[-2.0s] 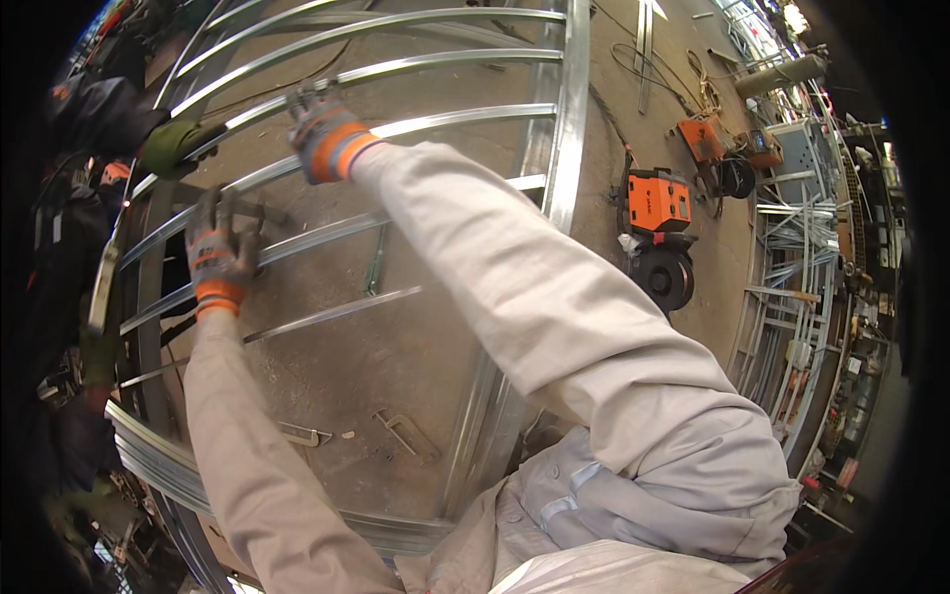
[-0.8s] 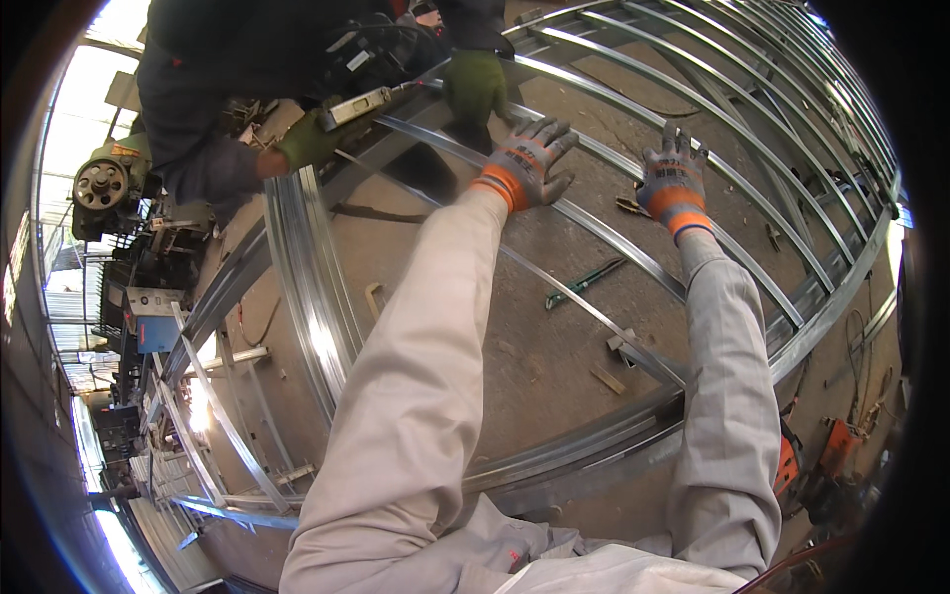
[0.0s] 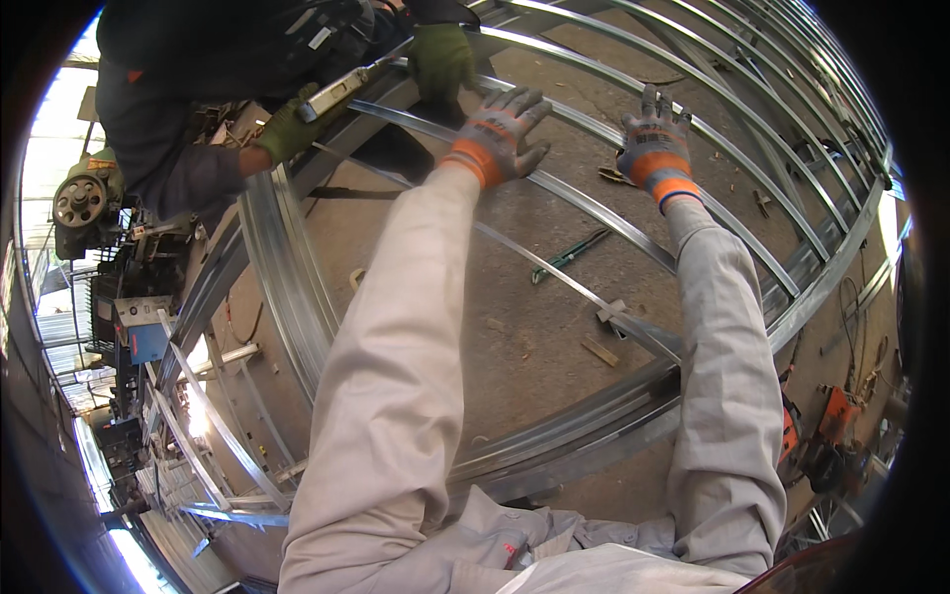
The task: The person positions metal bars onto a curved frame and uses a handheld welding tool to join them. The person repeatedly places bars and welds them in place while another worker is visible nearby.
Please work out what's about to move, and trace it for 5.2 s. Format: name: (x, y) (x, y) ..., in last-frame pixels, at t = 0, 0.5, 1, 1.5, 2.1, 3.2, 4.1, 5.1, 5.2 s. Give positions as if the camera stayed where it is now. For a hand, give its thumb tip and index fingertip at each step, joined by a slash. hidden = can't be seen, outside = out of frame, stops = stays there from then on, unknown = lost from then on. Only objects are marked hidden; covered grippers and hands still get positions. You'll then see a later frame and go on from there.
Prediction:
left hand: (541, 146)/(550, 102) (535, 145)/(550, 102) (532, 145)/(548, 103) (534, 143)/(548, 102) (530, 144)/(549, 101) (519, 142)/(537, 102) (532, 176)/(535, 135) (550, 149)/(554, 106) (543, 150)/(551, 108)
right hand: (632, 150)/(632, 118) (633, 152)/(631, 119) (632, 151)/(631, 117) (630, 150)/(631, 118) (633, 148)/(633, 118) (612, 143)/(618, 108) (627, 174)/(635, 156) (634, 157)/(633, 123) (634, 158)/(633, 128)

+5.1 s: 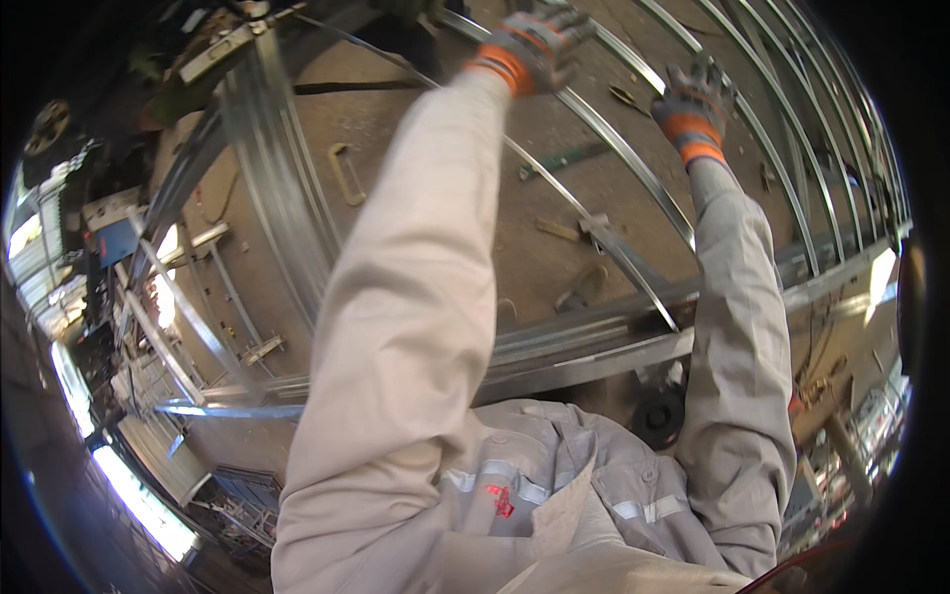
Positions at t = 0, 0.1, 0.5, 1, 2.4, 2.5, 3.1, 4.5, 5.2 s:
bundle of galvanized metal bars: (279, 193) (279, 193) (279, 193) (279, 193) (314, 190) (311, 186) (315, 174) (320, 191) (330, 171)
left hand: (577, 64)/(593, 24) (569, 63)/(589, 26) (495, 168)/(486, 99) (359, 238)/(365, 230) (362, 250)/(367, 234) (361, 248)/(364, 232) (345, 242)/(357, 232) (340, 247)/(368, 229) (363, 225)/(387, 216)
right hand: (662, 99)/(670, 67) (662, 99)/(669, 71) (645, 98)/(656, 63) (436, 235)/(451, 189) (389, 266)/(399, 247) (387, 265)/(396, 246) (388, 268)/(396, 257) (416, 289)/(394, 278) (403, 285)/(415, 263)

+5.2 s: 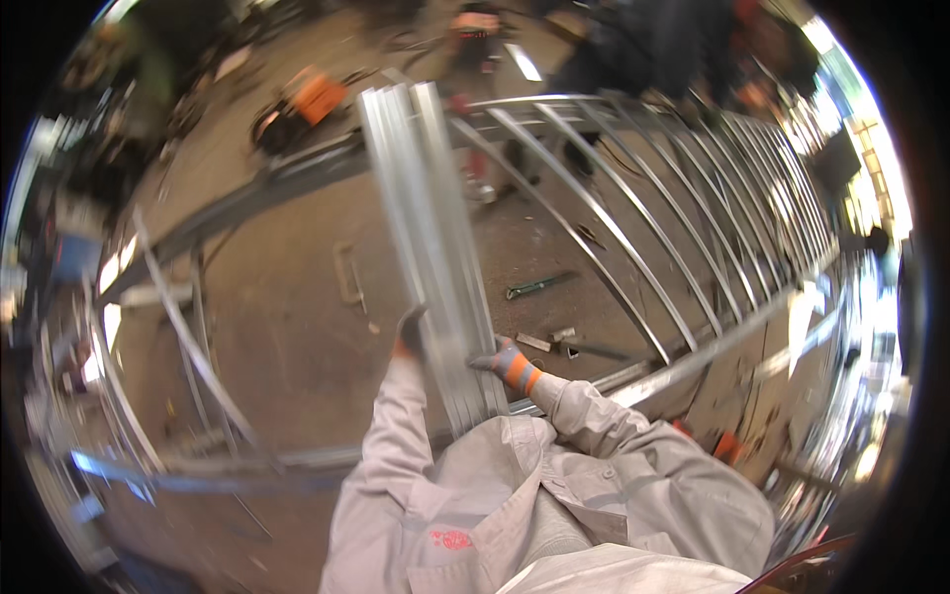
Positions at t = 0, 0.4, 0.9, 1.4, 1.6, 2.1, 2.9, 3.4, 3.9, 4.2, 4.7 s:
bundle of galvanized metal bars: (436, 249) (424, 252) (507, 242) (501, 257) (471, 268) (438, 281) (412, 292) (396, 236) stops
left hand: (423, 308)/(443, 305) (411, 319)/(431, 310) (478, 307)/(500, 297) (489, 330)/(501, 313) (464, 340)/(481, 320) (427, 320)/(439, 306) (349, 344)/(366, 326) (553, 190)/(554, 197) (555, 187)/(562, 201) stops
right hand: (471, 359)/(471, 345) (469, 375)/(468, 347) (550, 357)/(544, 331) (560, 367)/(551, 342) (546, 370)/(532, 344) (498, 362)/(492, 339) (506, 358)/(497, 346) (601, 199)/(605, 213) (600, 200)/(605, 216) stops

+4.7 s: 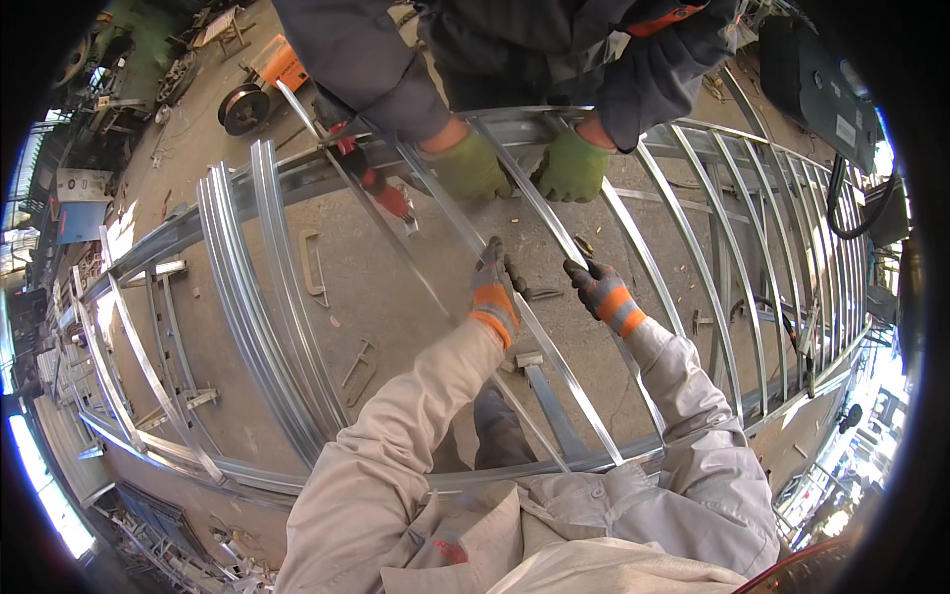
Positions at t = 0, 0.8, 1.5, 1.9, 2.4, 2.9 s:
bundle of galvanized metal bars: (264, 315) (264, 315) (315, 339) (305, 334) (287, 366) (333, 407)
left hand: (494, 239)/(502, 260) (491, 260)/(492, 258) (311, 397)/(319, 378) (321, 384)/(332, 362) (322, 413)/(330, 387) (365, 459)/(376, 440)
right hand: (565, 265)/(572, 283) (568, 259)/(580, 254) (391, 425)/(392, 390) (343, 431)/(347, 393) (336, 463)/(354, 422) (395, 499)/(397, 453)

